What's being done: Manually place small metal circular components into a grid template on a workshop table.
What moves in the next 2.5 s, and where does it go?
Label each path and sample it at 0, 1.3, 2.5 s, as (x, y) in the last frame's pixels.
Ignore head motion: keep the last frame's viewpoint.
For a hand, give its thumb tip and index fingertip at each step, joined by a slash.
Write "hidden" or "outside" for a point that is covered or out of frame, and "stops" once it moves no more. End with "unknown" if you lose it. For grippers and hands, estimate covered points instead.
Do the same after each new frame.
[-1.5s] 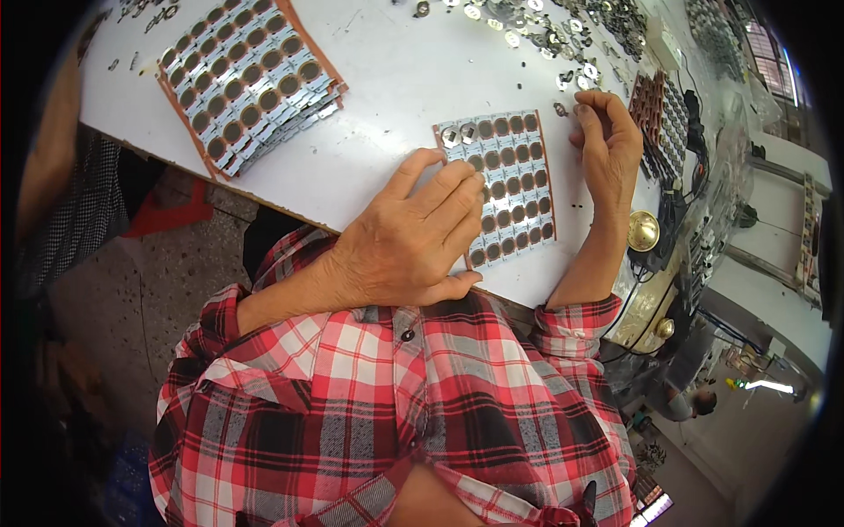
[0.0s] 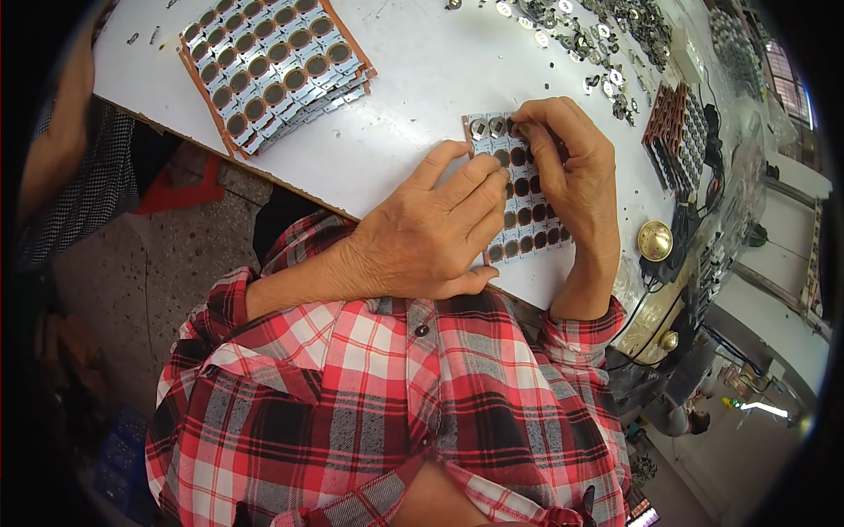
small silver metal disc: hidden (614, 106) (575, 109)
right hand: (533, 127)/(524, 117) (607, 110)/(616, 101) (578, 109)/(574, 97)

